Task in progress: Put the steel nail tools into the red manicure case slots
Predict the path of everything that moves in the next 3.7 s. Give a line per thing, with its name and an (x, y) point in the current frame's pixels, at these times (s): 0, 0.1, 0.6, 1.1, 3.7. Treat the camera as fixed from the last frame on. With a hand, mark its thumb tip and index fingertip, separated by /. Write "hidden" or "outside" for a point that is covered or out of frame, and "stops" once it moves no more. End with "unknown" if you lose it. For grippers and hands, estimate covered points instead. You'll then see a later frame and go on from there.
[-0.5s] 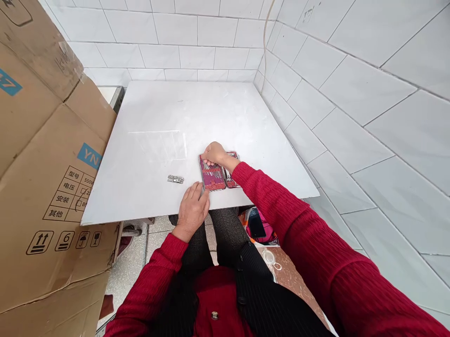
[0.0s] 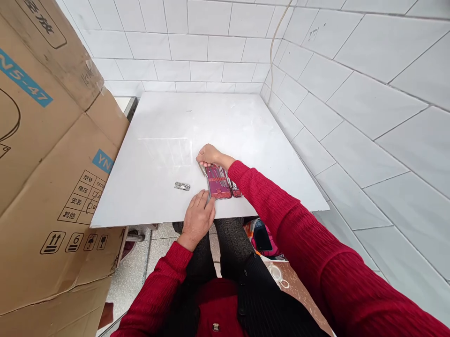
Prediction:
slim steel manicure tool: (202, 171) (197, 174) (189, 181) stops
right hand: (198, 163)/(200, 163) (192, 169)/(194, 169) (211, 168)/(211, 172) (212, 176)/(210, 173) (209, 170)/(208, 172)

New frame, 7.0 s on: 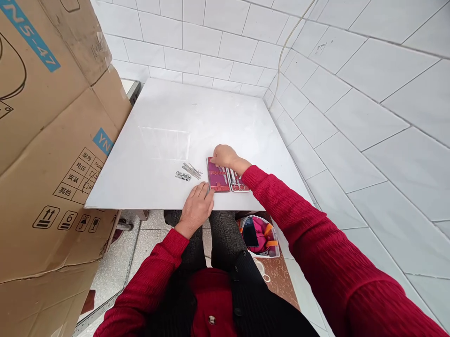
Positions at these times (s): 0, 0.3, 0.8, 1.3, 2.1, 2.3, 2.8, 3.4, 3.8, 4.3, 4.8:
thin steel nail pick: (215, 166) (200, 166) (200, 166) hidden hidden hidden hidden hidden hidden hidden hidden
thin steel cuticle tool: hidden (220, 170) (210, 159) (196, 171) (192, 170) (192, 170) (192, 170) (192, 170) (192, 170) (192, 170) hidden
flat steel nail tool: hidden hidden hidden hidden (228, 175) (228, 176) (227, 176) (226, 175) (225, 171) (201, 172) (192, 171)
right hand: (214, 162)/(215, 166) (220, 169)/(219, 170) (209, 157)/(209, 161) (191, 165)/(191, 171) (222, 167)/(222, 164) (223, 169)/(223, 168) (221, 169)/(220, 172) (221, 167)/(221, 173) (219, 162)/(221, 168) (197, 162)/(197, 164) (190, 164)/(190, 162)

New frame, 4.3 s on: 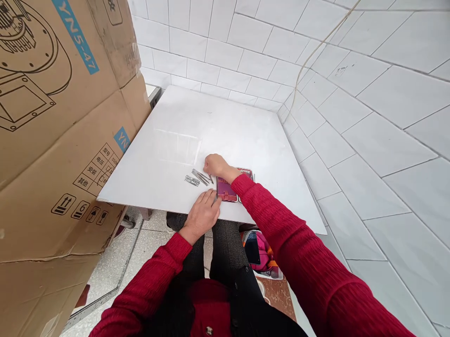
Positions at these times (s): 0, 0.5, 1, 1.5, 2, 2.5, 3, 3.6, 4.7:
flat steel nail tool: (210, 178) (201, 176) (202, 173) hidden hidden hidden hidden hidden hidden
left hand: (217, 206)/(221, 199) (216, 206)/(222, 198) (216, 203)/(222, 196) (231, 172)/(232, 170) (230, 161)/(231, 166) stops
right hand: (207, 168)/(207, 170) (201, 168)/(201, 167) (228, 164)/(223, 162) (248, 171)/(248, 172) (252, 168)/(250, 169) (262, 167)/(260, 167) (251, 166)/(258, 173) (254, 167)/(252, 169) (251, 171)/(252, 174)

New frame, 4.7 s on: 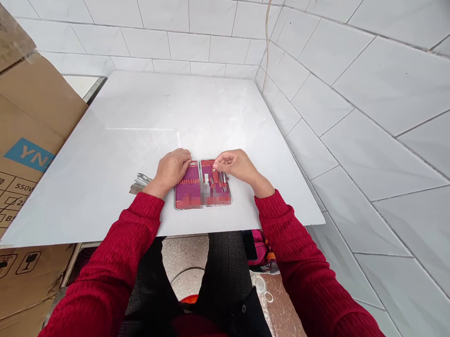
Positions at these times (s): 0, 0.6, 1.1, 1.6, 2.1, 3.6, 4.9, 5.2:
steel cuticle nippers: (220, 175) (230, 160) stops
steel nail clipper: (207, 182) (210, 188) (245, 182) hidden hidden (247, 181) stops
small steel scissors: hidden hidden hidden (216, 188) (215, 199) (237, 186) stops
steel tweezers: hidden hidden hidden hidden (215, 179) (220, 167) hidden hidden
right hand: (212, 165)/(215, 169) (213, 195)/(220, 201) (246, 184)/(250, 188) (224, 194)/(223, 199) (225, 205)/(223, 208) (221, 166)/(221, 170) (219, 174)/(220, 175) (219, 177)/(216, 179)

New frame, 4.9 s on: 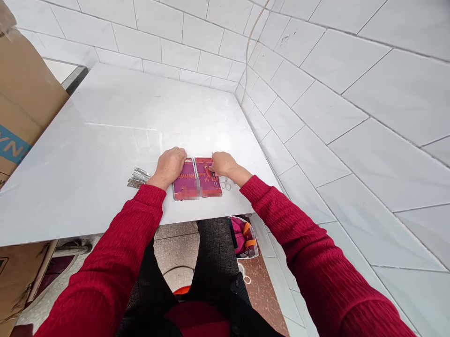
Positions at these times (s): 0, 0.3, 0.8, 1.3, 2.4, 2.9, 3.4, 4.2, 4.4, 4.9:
slender steel pick: (210, 170) (211, 172) (209, 169) (212, 163) (230, 164) stops
left hand: (184, 157)/(184, 164) (184, 158)/(185, 163) (183, 158)/(185, 164) (184, 158)/(185, 162) (184, 157)/(184, 162) (189, 163)/(193, 164) (178, 208)/(184, 201) (179, 202)/(181, 201) (180, 205)/(183, 203) (180, 206)/(181, 204)
right hand: (212, 171)/(213, 172) (212, 173)/(211, 175) (208, 169)/(208, 169) (209, 171)/(210, 171) (231, 161)/(231, 163) (237, 161)/(236, 162) (237, 162)/(235, 163) (236, 161)/(234, 164) (235, 163)/(233, 164) (195, 170)/(193, 174)

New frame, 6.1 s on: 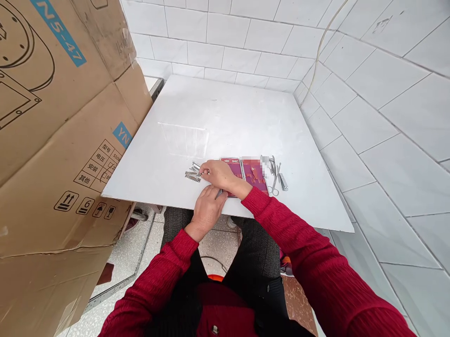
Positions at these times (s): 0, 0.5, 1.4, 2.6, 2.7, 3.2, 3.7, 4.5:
left hand: (225, 197)/(228, 195) (226, 197)/(228, 195) (198, 187)/(202, 181) (212, 198)/(219, 191) (221, 200)/(227, 194) (229, 199)/(234, 194) stops
right hand: (205, 175)/(200, 176) (212, 172)/(209, 176) (208, 173)/(206, 177) (212, 166)/(210, 170) (213, 166)/(211, 170) (211, 168)/(208, 171) (209, 167)/(208, 171) (205, 164)/(205, 168)

